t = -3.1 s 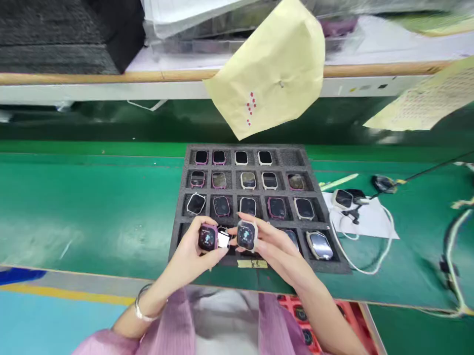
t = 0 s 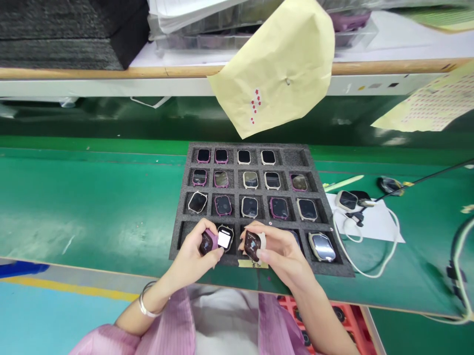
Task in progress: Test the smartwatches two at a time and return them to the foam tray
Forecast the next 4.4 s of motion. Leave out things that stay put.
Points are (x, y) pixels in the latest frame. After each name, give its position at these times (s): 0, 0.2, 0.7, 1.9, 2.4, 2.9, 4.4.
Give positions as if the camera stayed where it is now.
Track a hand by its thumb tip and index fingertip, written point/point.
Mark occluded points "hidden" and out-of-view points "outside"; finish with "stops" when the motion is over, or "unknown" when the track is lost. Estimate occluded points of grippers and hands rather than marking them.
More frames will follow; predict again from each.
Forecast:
silver smartwatch: (254, 245) (254, 246) (256, 245) (252, 230) (253, 236) (247, 234) (251, 246)
left hand: (221, 247)/(215, 238) (223, 247)/(214, 239) (221, 243)/(210, 235) (212, 235)/(219, 218) (211, 242)/(220, 222) (224, 247)/(217, 232) (227, 246)/(219, 237)
right hand: (257, 250)/(249, 231) (259, 252)/(248, 231) (261, 253)/(253, 230) (256, 234)/(250, 206) (256, 233)/(248, 215) (258, 235)/(250, 208) (256, 252)/(248, 230)

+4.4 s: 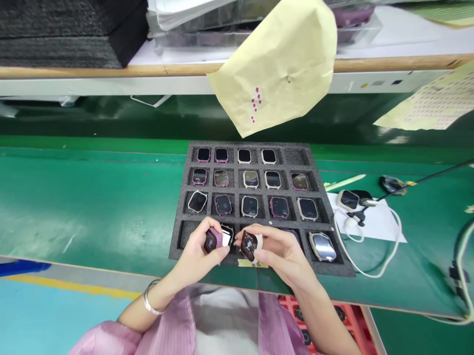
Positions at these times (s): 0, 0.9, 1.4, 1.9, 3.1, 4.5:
silver smartwatch: (251, 246) (252, 245) (254, 245) (255, 246) (253, 235) (253, 245)
left hand: (227, 245)/(219, 237) (226, 244)/(218, 236) (226, 244)/(216, 236) (227, 243)/(216, 236) (222, 241)/(225, 223) (222, 245)/(216, 236)
right hand: (256, 252)/(248, 229) (257, 250)/(250, 229) (258, 250)/(250, 228) (261, 252)/(252, 229) (255, 233)/(249, 210) (259, 252)/(251, 229)

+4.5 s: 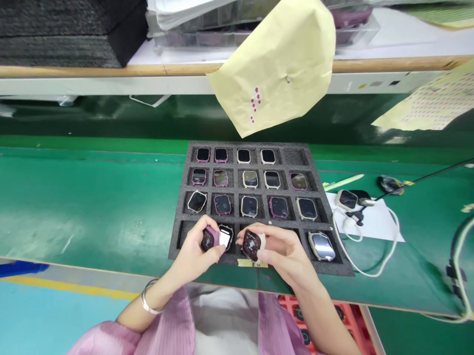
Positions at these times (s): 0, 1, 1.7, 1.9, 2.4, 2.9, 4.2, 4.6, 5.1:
silver smartwatch: (253, 245) (253, 247) (254, 247) (254, 248) (253, 234) (255, 234) (252, 243) stops
left hand: (221, 245)/(215, 236) (220, 246)/(213, 238) (221, 245)/(215, 236) (221, 247)/(214, 237) (223, 238)/(221, 224) (217, 236)/(225, 216) (226, 242)/(218, 233) (224, 244)/(216, 235) (223, 245)/(214, 236)
right hand: (258, 252)/(251, 229) (257, 254)/(251, 231) (257, 253)/(252, 232) (258, 254)/(250, 232) (260, 233)/(247, 211) (260, 232)/(250, 211) (257, 248)/(250, 226) (257, 251)/(252, 229) (256, 252)/(252, 231)

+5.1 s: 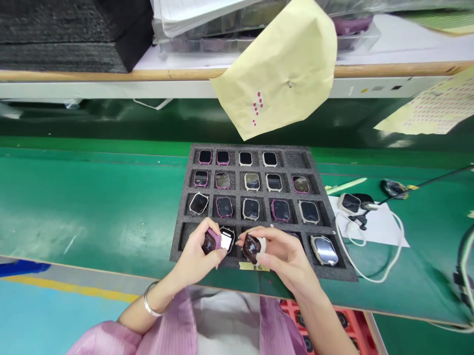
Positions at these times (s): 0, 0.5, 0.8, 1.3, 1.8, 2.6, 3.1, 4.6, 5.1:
purple smartwatch: (211, 242) (211, 240) (211, 241) (210, 240) (210, 239) (215, 236) (216, 238) (194, 238) (190, 238)
silver smartwatch: (253, 248) (256, 246) (256, 247) (255, 248) (257, 248) (255, 236) (255, 241) (249, 242) (249, 242)
purple smartwatch: hidden hidden hidden hidden hidden hidden hidden (292, 250) (307, 247)
left hand: (224, 248)/(216, 239) (226, 247)/(216, 237) (225, 247)/(216, 239) (224, 245)/(215, 236) (225, 244)/(214, 237) (217, 236)/(224, 220) (217, 242)/(225, 221) (197, 253)/(205, 220) (203, 203)/(202, 198)
right hand: (258, 255)/(254, 234) (260, 252)/(254, 230) (260, 251)/(256, 231) (259, 253)/(254, 233) (261, 253)/(255, 232) (260, 234)/(253, 213) (253, 237)/(249, 217) (282, 249)/(286, 246) (300, 237)/(294, 226)

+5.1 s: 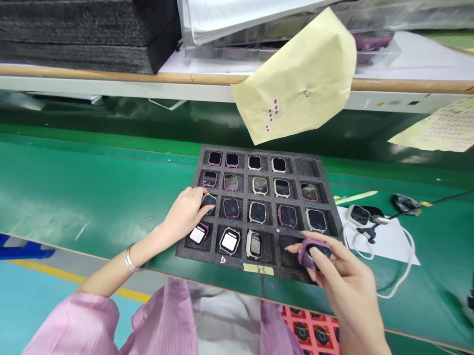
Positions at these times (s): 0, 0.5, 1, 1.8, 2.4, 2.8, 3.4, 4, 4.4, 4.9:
purple smartwatch: (315, 253) (296, 234) (284, 232) (280, 231) (283, 234) (284, 233) (284, 233) (285, 235) (278, 226) (273, 229)
silver smartwatch: (209, 203) (209, 206) (219, 217) (223, 216) (222, 216) (222, 217) (219, 215) (218, 215) (229, 215) (234, 221)
left hand: (211, 203)/(210, 198) (213, 200)/(219, 190) (230, 225)/(234, 202) (235, 224)/(239, 205) (234, 223)/(237, 205) (233, 224)/(237, 207) (229, 220)/(233, 207) (228, 220)/(232, 206) (234, 221)/(237, 203) (232, 226)/(244, 205)
right hand: (308, 243)/(301, 232) (304, 236)/(289, 215) (294, 235)/(277, 212) (284, 237)/(276, 213) (284, 240)/(278, 216) (286, 239)/(279, 214) (286, 238)/(280, 214) (287, 240)/(280, 216) (284, 224)/(271, 205) (275, 229)/(265, 204)

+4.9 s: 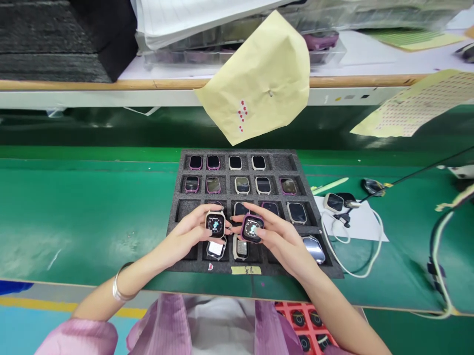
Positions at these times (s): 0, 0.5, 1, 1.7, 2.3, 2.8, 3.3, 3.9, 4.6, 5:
purple smartwatch: (253, 228) (249, 226) (254, 236) (256, 237) (258, 237) (258, 237) (257, 235) (258, 234) (254, 231) (255, 232)
silver smartwatch: (215, 225) (206, 223) (204, 227) (203, 227) (201, 227) (202, 225) (200, 227) (196, 223) (217, 229) (218, 230)
left hand: (213, 230)/(224, 207) (221, 232)/(217, 214) (216, 232)/(212, 223) (215, 233)/(211, 224) (213, 231)/(209, 224) (214, 230)/(209, 222) (211, 231)/(207, 223) (209, 227)/(203, 221) (215, 231)/(225, 214) (219, 231)/(225, 215)
right hand: (254, 228)/(244, 203) (257, 228)/(249, 196) (257, 245)/(251, 221) (260, 242)/(250, 218) (261, 243)/(252, 218) (261, 242)/(252, 217) (259, 242)/(250, 219) (260, 239)/(250, 217) (257, 229)/(245, 207) (253, 230)/(245, 207)

